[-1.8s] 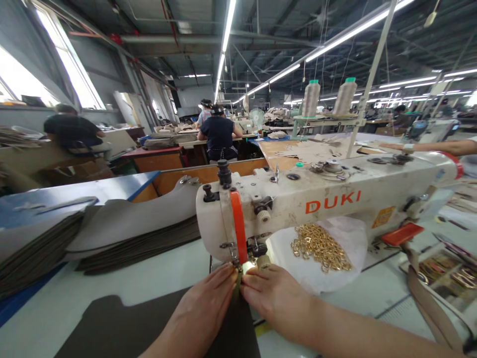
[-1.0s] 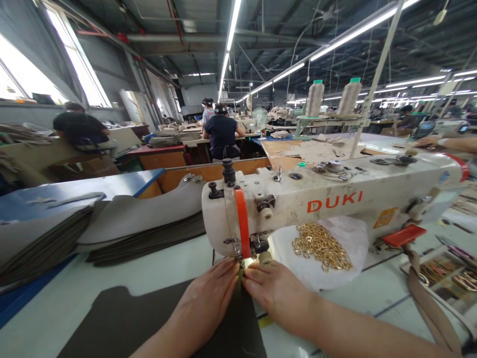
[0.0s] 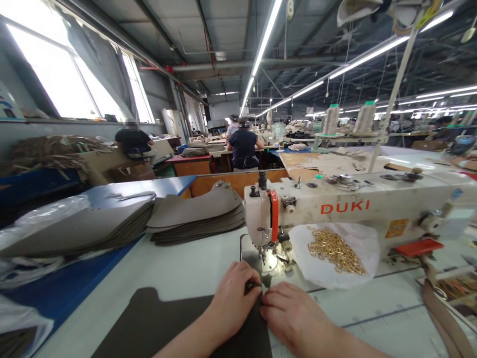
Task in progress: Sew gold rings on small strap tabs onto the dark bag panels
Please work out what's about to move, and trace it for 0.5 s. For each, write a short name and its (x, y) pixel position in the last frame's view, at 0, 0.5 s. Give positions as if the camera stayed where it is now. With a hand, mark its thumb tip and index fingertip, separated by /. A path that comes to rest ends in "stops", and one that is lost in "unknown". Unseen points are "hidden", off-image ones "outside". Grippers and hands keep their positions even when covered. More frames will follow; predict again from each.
dark bag panel: (183, 326) (205, 330)
left hand: (254, 289)/(260, 291) (213, 307)/(217, 284)

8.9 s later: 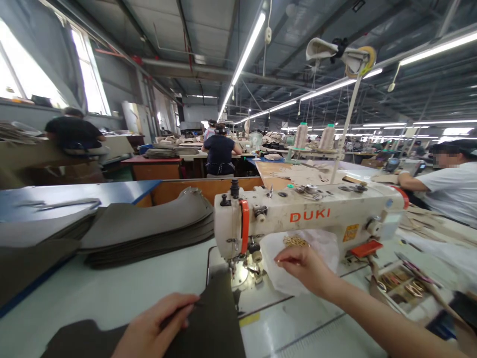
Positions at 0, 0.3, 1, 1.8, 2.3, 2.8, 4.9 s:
dark bag panel: (175, 336) (175, 336) (175, 336) (175, 336) (175, 336) (175, 336) outside
small dark strap tab: hidden (231, 294) (226, 296) (221, 302) (222, 308) (226, 306) (228, 302)
gold ring: (279, 263) (239, 290) (233, 292) (228, 300) (225, 303) (223, 305) hidden
right hand: (280, 263)/(274, 266) (242, 298)/(239, 298) (234, 296)/(231, 289) (225, 298)/(230, 297) (225, 321)/(228, 308) (235, 307)/(234, 314) unknown

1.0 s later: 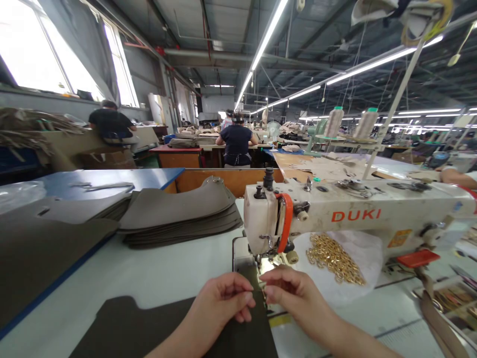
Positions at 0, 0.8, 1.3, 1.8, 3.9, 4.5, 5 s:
dark bag panel: (168, 328) (168, 328) (168, 328) (168, 328) (157, 351) stops
small dark strap tab: (255, 291) (250, 297) (250, 302) (255, 301) (257, 298) stops
gold ring: (263, 288) (257, 296) (254, 298) (252, 300) hidden hidden hidden
left hand: (256, 297)/(250, 295) (261, 296)/(253, 292) (241, 311)/(245, 307) (252, 309)/(245, 299) (252, 299)/(257, 313) stops
right hand: (265, 294)/(260, 284) (255, 294)/(258, 292) (255, 317)/(257, 304) (264, 303)/(263, 311) unknown

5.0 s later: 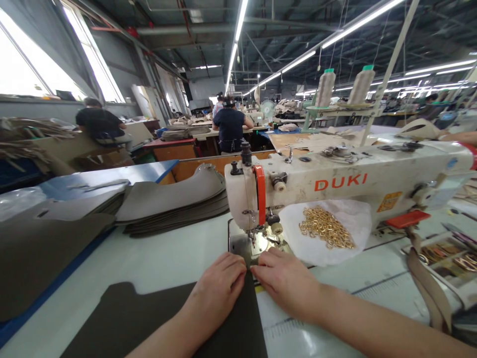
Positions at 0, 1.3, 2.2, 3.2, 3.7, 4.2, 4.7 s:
dark bag panel: (160, 316) (168, 306) (159, 314) (183, 275) (185, 268) (180, 276) (181, 278)
small dark strap tab: (250, 266) (252, 269) (246, 272) (253, 246) stops
left hand: (243, 270)/(248, 280) (244, 267)/(250, 277) (244, 271)/(249, 279) (253, 243)/(255, 251) (251, 237)/(254, 244) (249, 242)/(255, 246) (241, 261)/(254, 250)
right hand: (259, 277)/(259, 281) (252, 307)/(251, 306) (254, 299)/(247, 289) (262, 269)/(257, 266) (262, 262)/(257, 261) (260, 266)/(255, 260) (259, 277)/(254, 271)

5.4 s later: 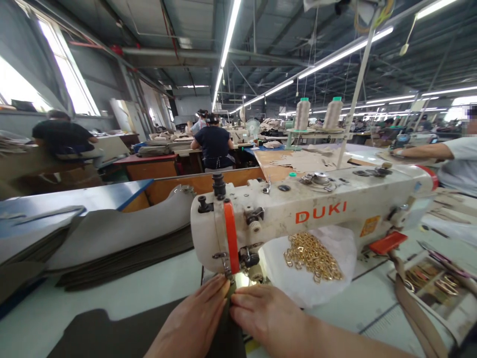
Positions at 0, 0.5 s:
dark bag panel: (142, 333) (136, 342)

